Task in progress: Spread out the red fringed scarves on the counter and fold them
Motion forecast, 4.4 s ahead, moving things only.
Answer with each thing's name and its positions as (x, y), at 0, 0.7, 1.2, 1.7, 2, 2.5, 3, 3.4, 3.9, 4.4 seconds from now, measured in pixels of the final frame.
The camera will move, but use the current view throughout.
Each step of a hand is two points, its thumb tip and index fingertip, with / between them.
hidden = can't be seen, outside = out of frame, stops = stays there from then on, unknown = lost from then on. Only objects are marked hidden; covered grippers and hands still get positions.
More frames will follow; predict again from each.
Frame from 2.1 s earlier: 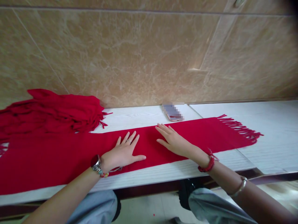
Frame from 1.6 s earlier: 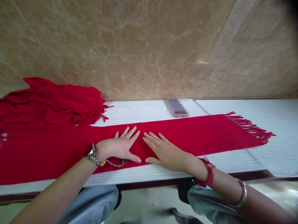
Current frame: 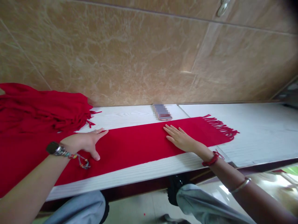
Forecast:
long red fringed scarf: (123, 148) (123, 148) (123, 148) (123, 148) (123, 148) (123, 148) (123, 148) (123, 148) (138, 140) (137, 141)
left hand: (96, 159)/(107, 132) (161, 152)/(155, 132) (159, 153)/(155, 132) (159, 153)/(155, 132) (156, 152)/(152, 132) (146, 146)/(141, 129) (142, 142)/(142, 128) (154, 124)/(155, 124) (160, 122)/(160, 123) (163, 118)/(161, 119)
right hand: (168, 138)/(163, 130) (163, 141)/(160, 128) (190, 135)/(184, 130) (183, 127)/(181, 119) (154, 134)/(154, 123) (157, 135)/(157, 124) (176, 152)/(167, 142) (177, 151)/(175, 153) (180, 147)/(181, 149) (183, 147)/(183, 149)

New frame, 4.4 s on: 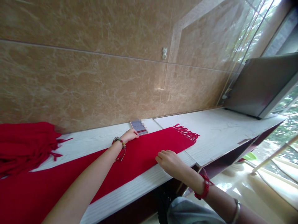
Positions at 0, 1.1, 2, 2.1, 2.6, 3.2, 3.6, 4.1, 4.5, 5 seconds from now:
long red fringed scarf: (116, 165) (116, 161) (141, 154) (140, 155) (138, 154) (137, 151) (126, 163) (111, 164) (110, 163) (114, 163)
left hand: (141, 135)/(139, 136) (145, 116)/(144, 115) unknown
right hand: (158, 160)/(159, 163) (172, 139)/(164, 136) (200, 129)/(192, 126) (198, 131)/(191, 129) (193, 133)/(188, 131) (192, 136)/(188, 136) (183, 144)/(182, 145) (175, 132)/(172, 128) (173, 132)/(170, 127) (177, 155)/(169, 152)

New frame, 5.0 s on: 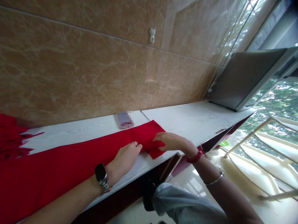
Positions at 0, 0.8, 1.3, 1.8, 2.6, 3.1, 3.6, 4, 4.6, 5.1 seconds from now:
long red fringed scarf: (93, 159) (92, 161) (90, 162) (92, 169) (87, 165) (84, 166) (87, 159) (87, 159) (91, 161) (90, 163)
left hand: (134, 150)/(140, 150) (133, 152)/(140, 146) (135, 148)/(141, 148) (157, 164)/(153, 157) (135, 140)/(139, 140) (133, 152)/(139, 149) (141, 143)/(139, 133) (130, 133)/(129, 130) (120, 130)/(120, 131) (120, 125)/(121, 126)
right hand: (160, 147)/(152, 144) (163, 137)/(160, 140) (167, 138)/(163, 140) (168, 153)/(160, 149) (164, 136)/(158, 137) (170, 142)/(163, 143) (146, 129)/(146, 124) (149, 127)/(149, 123) (148, 128)/(147, 123) (141, 123)/(139, 124)

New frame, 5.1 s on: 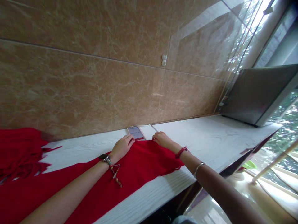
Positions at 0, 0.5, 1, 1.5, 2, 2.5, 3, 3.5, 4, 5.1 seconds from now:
long red fringed scarf: (105, 184) (107, 181) (104, 184) (108, 187) (104, 190) stops
left hand: (134, 140)/(135, 142) (138, 154)/(144, 151) (150, 161)/(153, 150) (150, 165)/(149, 151) (151, 168)/(153, 154) (150, 167)/(151, 153) (150, 168)/(150, 153) (150, 168)/(150, 152) (149, 169)/(147, 150) (141, 171)/(139, 154)
right hand: (155, 139)/(152, 140) (155, 138)/(154, 139) (154, 137)/(151, 138) (159, 140)/(155, 141) (160, 141)/(157, 136) (160, 144)/(156, 140) (160, 155)/(156, 146) (157, 157)/(153, 147) (160, 147)/(158, 139) (157, 149)/(155, 142)

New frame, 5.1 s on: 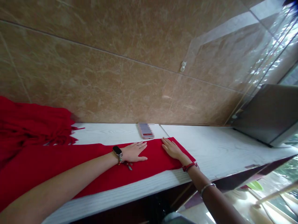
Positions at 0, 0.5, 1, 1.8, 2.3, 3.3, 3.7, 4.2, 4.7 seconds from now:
long red fringed scarf: (112, 168) (112, 168) (112, 168) (118, 168) (115, 167) (108, 164) stops
left hand: (148, 160)/(147, 146) (93, 154)/(95, 141) unknown

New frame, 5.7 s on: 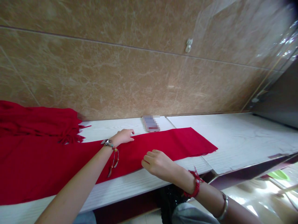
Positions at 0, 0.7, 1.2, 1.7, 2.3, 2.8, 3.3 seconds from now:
long red fringed scarf: (116, 158) (116, 155) (135, 145) (149, 146) (144, 146) stops
left hand: (132, 139)/(134, 137) (134, 132)/(135, 130) (156, 107)/(157, 105) (186, 108)/(186, 106) (188, 123)/(186, 122) (191, 128)/(188, 122) (204, 141)/(198, 132)
right hand: (145, 164)/(146, 167) (147, 162)/(147, 166) (184, 129)/(181, 133) (223, 128)/(214, 128) (217, 143)/(210, 142) (217, 144)/(205, 142) (218, 143)/(209, 141)

